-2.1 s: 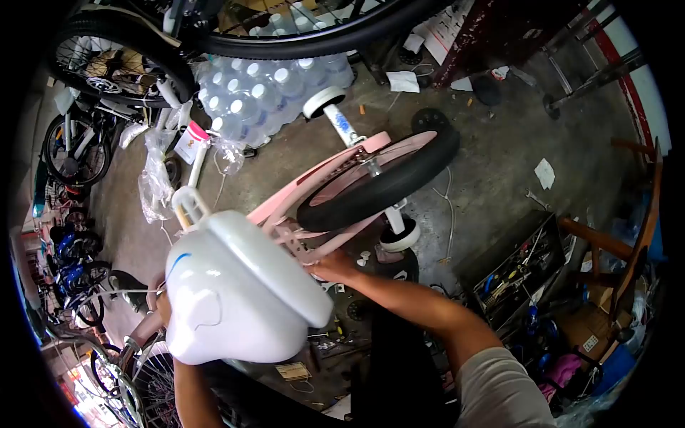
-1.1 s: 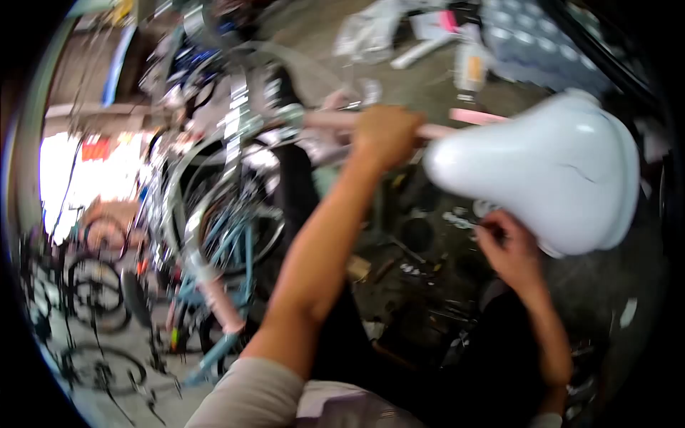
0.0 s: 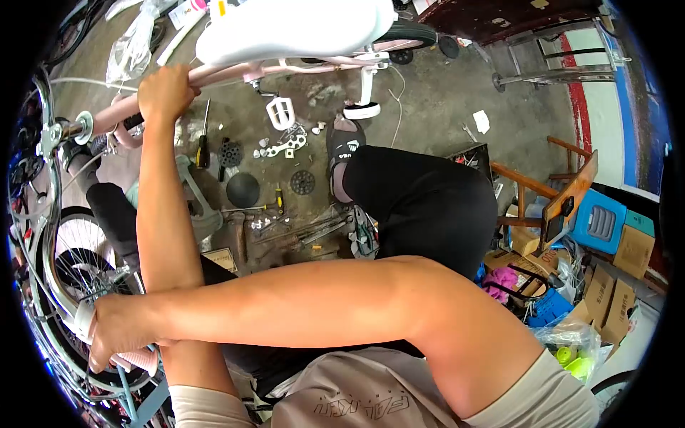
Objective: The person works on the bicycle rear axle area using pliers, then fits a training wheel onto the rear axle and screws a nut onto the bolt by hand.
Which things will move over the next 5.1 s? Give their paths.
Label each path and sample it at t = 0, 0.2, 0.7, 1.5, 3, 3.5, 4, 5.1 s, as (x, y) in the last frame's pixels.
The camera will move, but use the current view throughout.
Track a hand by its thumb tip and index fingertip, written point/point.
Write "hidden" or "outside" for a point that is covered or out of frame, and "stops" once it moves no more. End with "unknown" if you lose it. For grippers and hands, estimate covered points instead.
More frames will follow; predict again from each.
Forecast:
pink children's bicycle: (219, 75) (212, 76) (214, 72) (132, 72) (275, 55) stops
small dark open-end wrench: hidden hidden hidden hidden (272, 212) (285, 211) hidden (304, 140)
left hand: (192, 89)/(183, 80) (193, 88)/(184, 78) (191, 86)/(185, 74) (201, 57)/(204, 30) (279, 217)/(281, 217) (292, 212)/(295, 212) (295, 221)/(295, 219) (313, 141)/(313, 145)
right hand: (100, 368)/(105, 356) (104, 361)/(106, 354) (104, 354)/(118, 337) (313, 106)/(303, 111) (380, 192)/(376, 193) (419, 206)/(419, 205) (401, 243)/(416, 235) (364, 240)/(370, 229)

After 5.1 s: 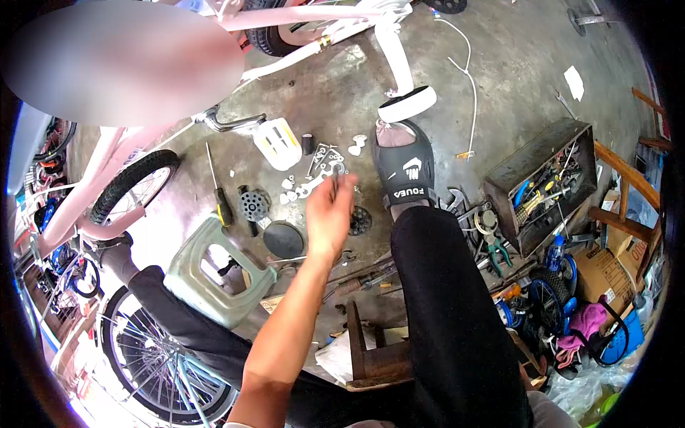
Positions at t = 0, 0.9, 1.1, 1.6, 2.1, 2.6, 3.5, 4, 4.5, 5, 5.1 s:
green and black handled pliers: hidden hidden hidden hidden hidden (459, 258) (440, 137) (384, 101) (383, 90) (389, 84) (390, 83)
small dark open-end wrench: (336, 180) (358, 70) (361, 66) (359, 70) (360, 66) (354, 61) (359, 64) (351, 61) (346, 48) (311, 99) (291, 97)
left hand: (350, 181)/(354, 182) (350, 34)/(359, 29) (353, 32)/(361, 28) (353, 35)/(363, 31) (356, 32)/(363, 30) (359, 36)/(353, 37) (368, 42)/(356, 42) (352, 41)/(355, 35) (344, 41)/(351, 34) (311, 65)/(310, 70) (289, 64)/(290, 68)
right hand: (443, 276)/(452, 260) (445, 281)/(454, 257) (448, 270)/(458, 252) (505, 229)/(497, 230) (444, 269)/(455, 251) (460, 269)/(464, 257) (438, 163)/(425, 126) (390, 116)/(378, 98) (385, 102)/(375, 93) (382, 103)/(379, 100) (381, 104)/(377, 98)

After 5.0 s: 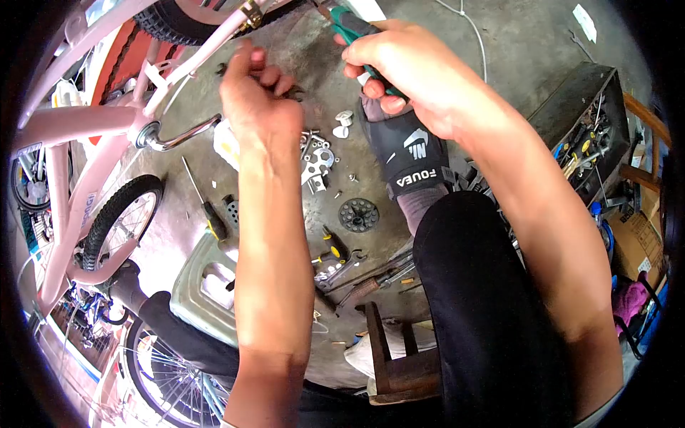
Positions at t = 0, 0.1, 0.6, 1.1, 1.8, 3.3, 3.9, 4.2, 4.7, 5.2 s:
green and black handled pliers: (353, 34) (354, 33) (353, 33) (352, 33) (351, 29) (348, 22) (331, 33) (326, 35) (323, 50) (323, 51)
small dark open-end wrench: (260, 81) (235, 86) (216, 115) (192, 156) hidden hidden hidden hidden hidden (200, 147)
left hand: (250, 41)/(249, 46) (221, 48)/(224, 52) (185, 105)/(205, 89) (207, 149)/(201, 140) (164, 113)/(197, 81) (214, 43)/(225, 38) (329, 9)/(341, 26) (329, 11)/(342, 36) (329, 32)/(328, 60) (327, 32)/(320, 61)
right hand: (348, 62)/(346, 60) (347, 63)/(344, 58) (351, 56)/(350, 58) (350, 56)/(344, 50) (349, 58)/(341, 47) (364, 67)/(349, 58) (339, 71)/(344, 48) (327, 74)/(339, 53) (315, 86)/(322, 80) (303, 90)/(319, 83)

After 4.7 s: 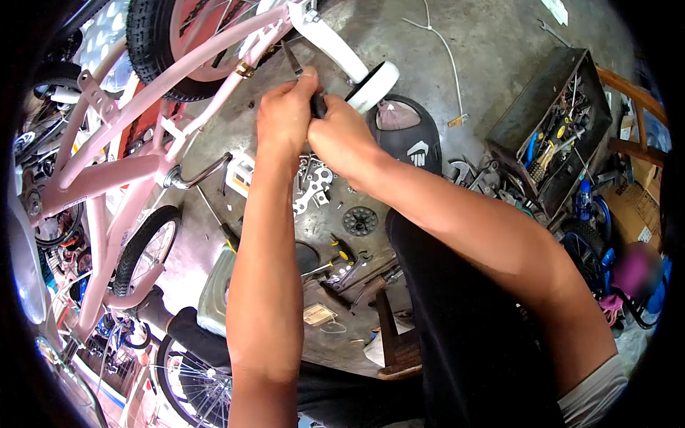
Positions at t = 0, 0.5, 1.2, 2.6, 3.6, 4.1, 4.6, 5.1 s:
pink children's bicycle: (128, 171) (127, 168) (140, 203) (169, 178) (125, 171) (136, 167) (149, 150) (135, 165)
green and black handled pliers: (309, 90) (310, 90) (345, 101) (337, 107) (305, 75) (304, 80) (328, 100) (330, 90)
left hand: (312, 75)/(315, 96) (310, 76)/(308, 97) (285, 241)/(284, 222) outside (324, 85)/(304, 103) (333, 93)/(312, 107) (285, 88)/(261, 62) (261, 60)/(247, 35)
right hand: (307, 124)/(312, 114) (297, 127)/(310, 116) (337, 121)/(338, 117) (330, 134)/(326, 125) (307, 127)/(305, 127) (296, 132)/(309, 138) (340, 136)/(346, 132) (339, 127)/(349, 130)

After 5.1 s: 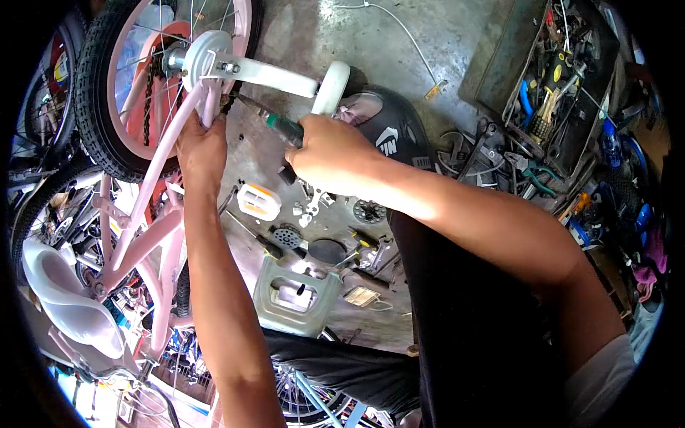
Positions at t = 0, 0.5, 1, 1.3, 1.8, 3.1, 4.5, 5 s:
green and black handled pliers: (276, 122) (278, 111) (284, 111) (284, 113) (301, 123) (289, 112) stops
steel open-end wrench: hidden hidden hidden hidden hidden (357, 274) (265, 139) (251, 110)
left hand: (217, 115)/(199, 96) (218, 112)/(198, 88) (220, 111)/(199, 88) (218, 125)/(189, 107) (347, 261)/(337, 255) (351, 278)/(355, 276) (264, 145)/(269, 136) (261, 109)/(261, 110)
right hand: (292, 154)/(310, 148) (302, 142)/(319, 126) (302, 140)/(315, 123) (301, 141)/(307, 126) (298, 146)/(304, 132) (301, 142)/(309, 121) (304, 146)/(317, 115) (300, 141)/(312, 125)

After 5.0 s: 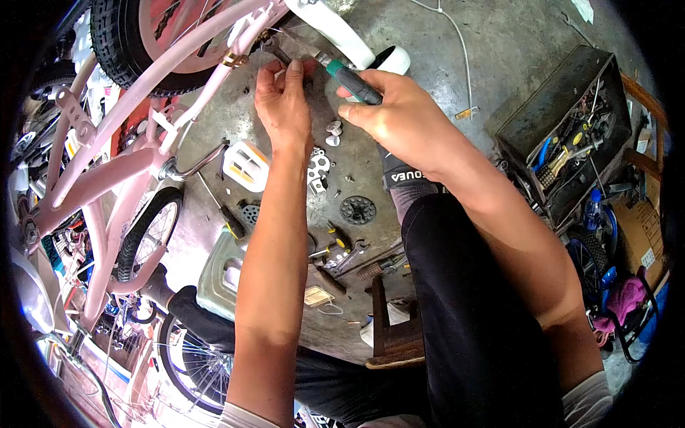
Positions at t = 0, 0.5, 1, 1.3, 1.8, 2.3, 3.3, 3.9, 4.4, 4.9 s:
steel open-end wrench: (285, 60) (282, 40) (255, 61) (266, 58) (263, 53) (267, 55) (274, 46) (271, 55) (279, 40) (270, 47)
left hand: (297, 63)/(294, 65) (302, 33)/(310, 33) (259, 74)/(248, 73) (276, 63)/(280, 68) (273, 61)/(268, 63) (275, 60)/(280, 65) (280, 48)/(293, 56) (280, 63)/(276, 69) (291, 37)/(310, 39) (288, 56)/(281, 53)
right hand: (345, 111)/(354, 100) (346, 109)/(353, 105) (345, 112)/(351, 100) (341, 108)/(346, 111) (339, 108)/(343, 113) (334, 112)/(337, 102) (337, 114)/(346, 100) (335, 117)/(351, 98) (334, 113)/(341, 98) (336, 114)/(344, 104)

